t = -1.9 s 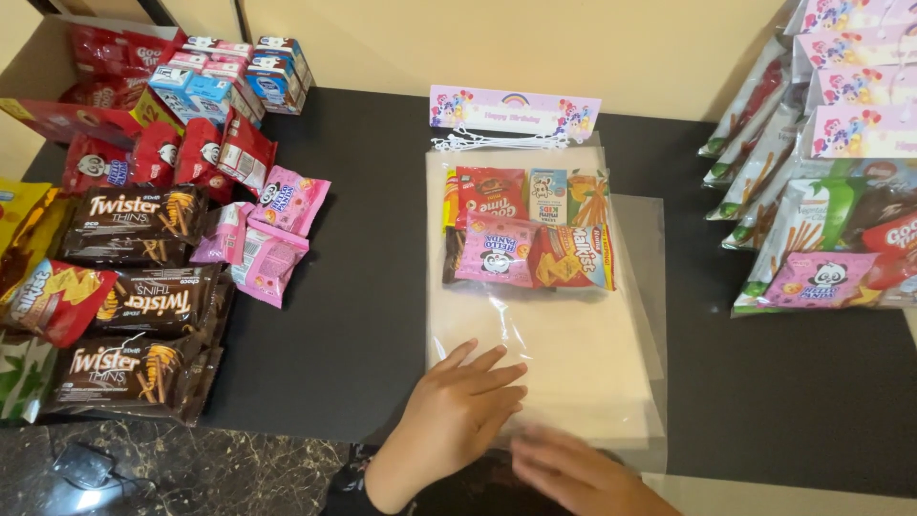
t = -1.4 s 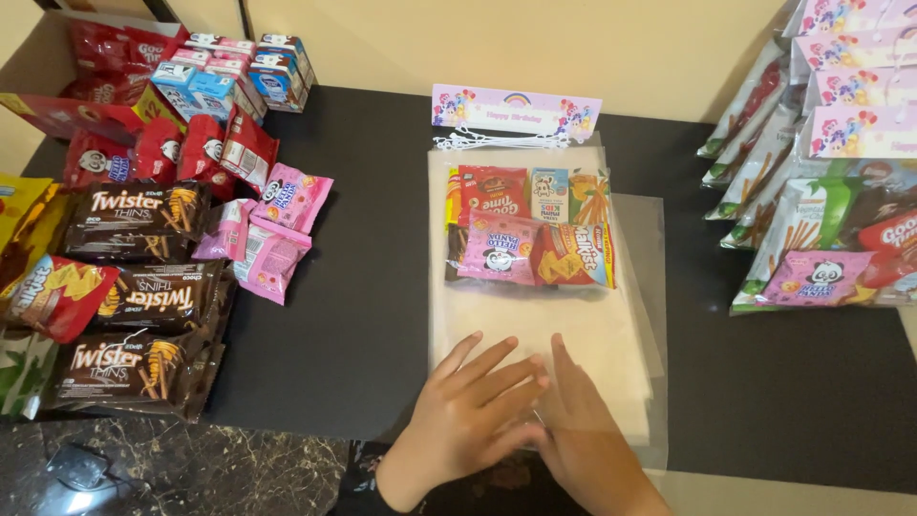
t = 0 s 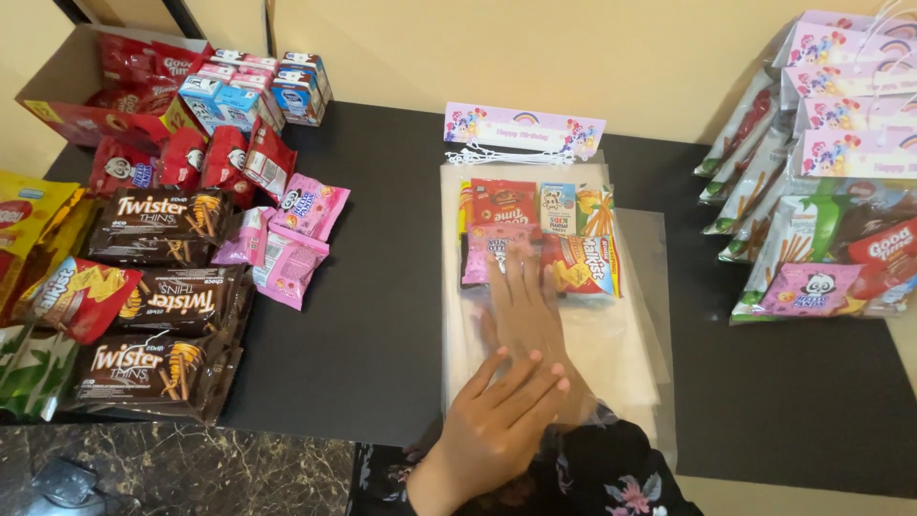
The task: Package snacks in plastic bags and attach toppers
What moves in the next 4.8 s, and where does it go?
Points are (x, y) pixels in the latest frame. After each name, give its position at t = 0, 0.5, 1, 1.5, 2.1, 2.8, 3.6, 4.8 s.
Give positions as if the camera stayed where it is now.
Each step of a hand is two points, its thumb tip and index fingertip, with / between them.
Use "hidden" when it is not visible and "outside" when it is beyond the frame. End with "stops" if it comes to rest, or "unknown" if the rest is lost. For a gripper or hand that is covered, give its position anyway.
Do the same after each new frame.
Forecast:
clear plastic bag filled with snacks: (536, 312) (535, 310) (538, 307) (538, 306) (536, 303) (540, 302) (522, 279) (520, 284)
left hand: (538, 402)/(565, 387) (524, 325)/(518, 276) (548, 276)/(547, 242) (558, 274)/(567, 246) (566, 300)/(577, 266) (554, 317)/(580, 265) (558, 302)/(572, 258) (554, 309)/(566, 267)
right hand: (486, 305)/(489, 260) (518, 327)/(552, 275) (520, 323)/(546, 272) (530, 331)/(572, 286) (531, 334)/(582, 295) (613, 409)/(580, 359) (524, 142)/(512, 150) (517, 105)/(511, 95)

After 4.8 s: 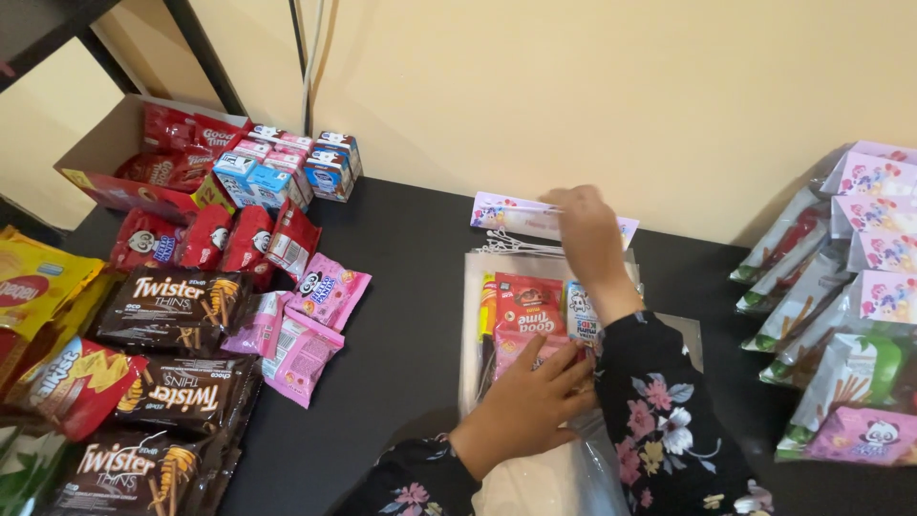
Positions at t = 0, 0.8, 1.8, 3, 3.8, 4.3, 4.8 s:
pink Happy Birthday pony topper card: (549, 221) (549, 219) (748, 166) (772, 188) (797, 208) (767, 217) (734, 262)
white plastic string handle: hidden (612, 195) (837, 355) (884, 456) (851, 473) (904, 454) (848, 474)
clear plastic bag filled with snacks: (545, 404) (553, 400) (600, 459) outside stops
left hand: (581, 437)/(596, 391) (580, 438)/(611, 387) (600, 465)/(618, 398) (677, 394)/(680, 377) (699, 407)/(685, 391) (679, 396)/(662, 400) (696, 403)/(682, 394)
right hand: (550, 208)/(544, 198) (627, 213)/(616, 213) (712, 332)/(708, 324) (700, 411)/(690, 390) (698, 410)/(712, 427) (698, 397)/(692, 408) (691, 401)/(694, 428)

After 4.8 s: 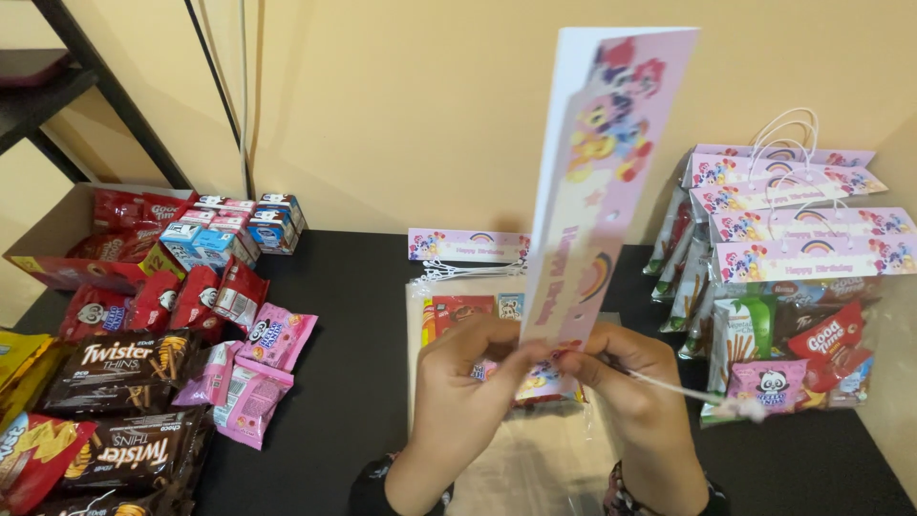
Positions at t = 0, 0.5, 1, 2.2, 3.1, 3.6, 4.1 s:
pink Happy Birthday pony topper card: (587, 244) (588, 258) (569, 279) (562, 299) (548, 320) (550, 352) (539, 352)
white plastic string handle: (676, 388) (688, 366) (665, 393) (686, 370) (666, 370) (689, 386) (683, 363)
left hand: (545, 347)/(538, 345) (538, 347)/(543, 348) (530, 339)/(526, 341) (528, 343)/(531, 342) (524, 337)/(516, 356) (535, 338)/(517, 370) (521, 337)/(517, 351)
right hand: (561, 356)/(569, 379) (563, 355)/(563, 361) (555, 361)/(561, 367) (574, 352)/(565, 342) (557, 360)/(561, 359) (565, 345)/(575, 360) (564, 356)/(557, 352)

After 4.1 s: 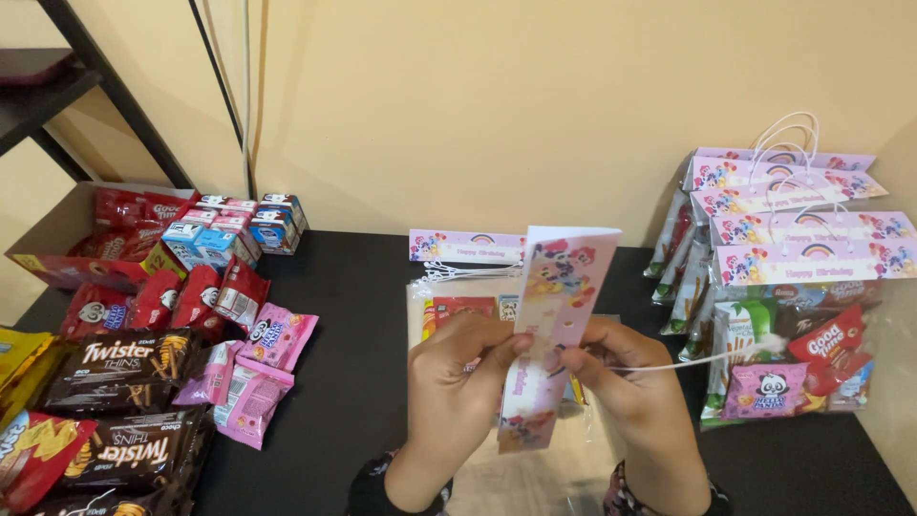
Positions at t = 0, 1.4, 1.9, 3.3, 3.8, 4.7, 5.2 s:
pink Happy Birthday pony topper card: (542, 351) (551, 386) (537, 394) (548, 409) (532, 414) (531, 436) (558, 368)
white plastic string handle: (685, 363) (688, 378) (668, 383) (701, 401) (696, 394) (693, 415) (758, 397)
left hand: (523, 336)/(520, 350) (544, 346)/(537, 359) (532, 344)/(526, 355) (543, 347)/(536, 358) (534, 350)/(540, 341) (542, 352)/(551, 351) (558, 368)/(543, 377)
right hand: (566, 356)/(559, 352) (572, 347)/(577, 355) (566, 360)/(560, 345) (571, 348)/(578, 361) (570, 353)/(561, 341) (576, 349)/(562, 346) (633, 331)/(614, 330)

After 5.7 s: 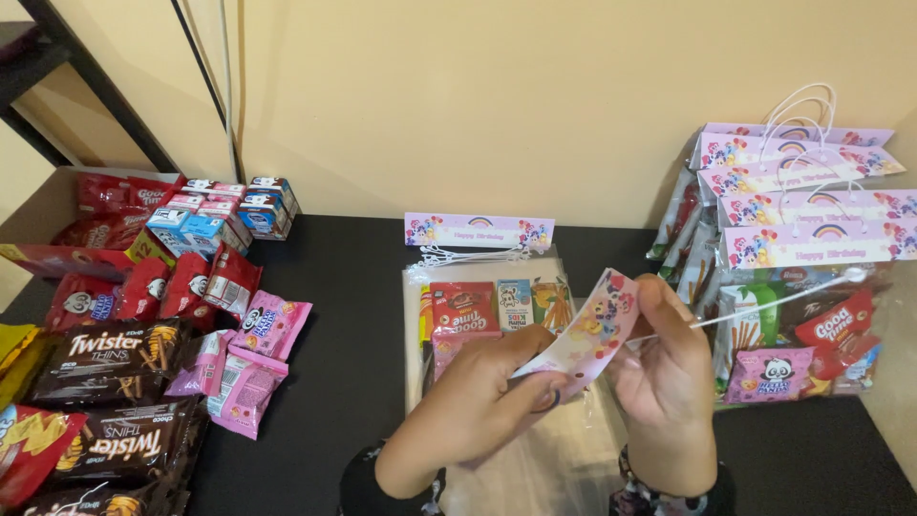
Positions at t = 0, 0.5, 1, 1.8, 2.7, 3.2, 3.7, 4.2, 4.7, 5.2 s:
pink Happy Birthday pony topper card: (562, 367) (495, 335) (490, 335) (509, 342) (566, 346) (548, 393) (549, 383) (553, 388) (544, 382) (545, 386)
white plastic string handle: (745, 311) (566, 332) (598, 305) (585, 321) (586, 359) (586, 387) (584, 397) (581, 405) stops
left hand: (560, 373)/(550, 372) (498, 305)/(509, 289) (492, 306)/(504, 286) (514, 324)/(522, 287) (544, 351)/(553, 346) (549, 385)/(567, 399) (549, 391)/(563, 404) (551, 400)/(567, 405) (537, 402)/(566, 411) (538, 397)/(568, 407)
right hand: (649, 290)/(640, 312) (598, 332)/(581, 334) (631, 304)/(630, 306) (624, 309)/(619, 319) (584, 357)/(589, 338) (591, 384)/(596, 392) (589, 398)/(591, 401) (595, 405)/(590, 406) (590, 391)/(587, 407) (594, 410)/(588, 408)

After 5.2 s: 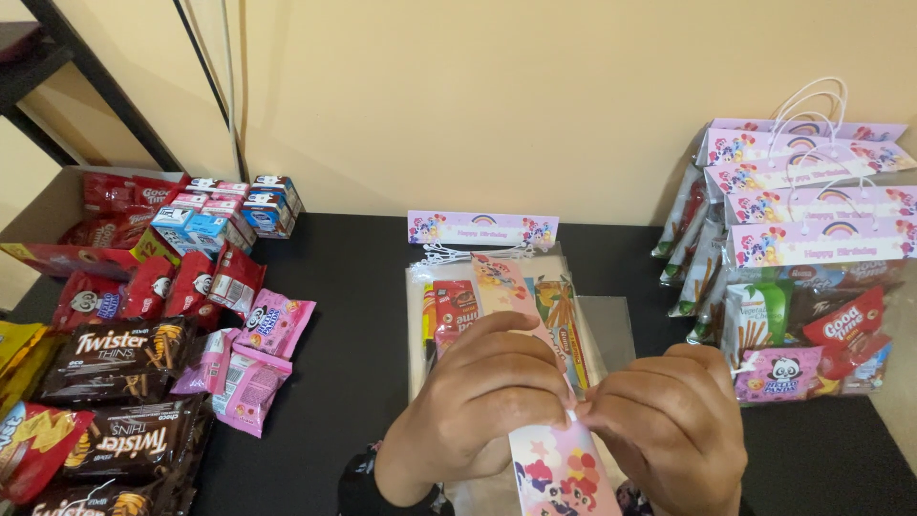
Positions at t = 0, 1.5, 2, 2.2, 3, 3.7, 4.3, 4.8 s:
pink Happy Birthday pony topper card: (545, 387) (562, 345) (593, 326) (588, 323) (527, 268) (493, 248) (487, 243) (517, 260)
white plastic string handle: (579, 413) hidden (648, 375) (644, 374) (614, 282) (613, 273) (613, 256) (652, 246)
left hand: (537, 399)/(568, 409) (557, 362)/(553, 352) (532, 374)/(530, 367) (539, 372)/(537, 368) (505, 333)/(510, 303) (484, 319)/(488, 297) (479, 316)/(487, 297) (517, 334)/(517, 314)
right hand: (595, 411)/(588, 409) (577, 363)/(581, 364) (651, 326)/(666, 322) (643, 327)/(659, 320) (668, 321)/(657, 313) (690, 312)/(670, 304) (664, 327)/(648, 319) (626, 339)/(628, 327)

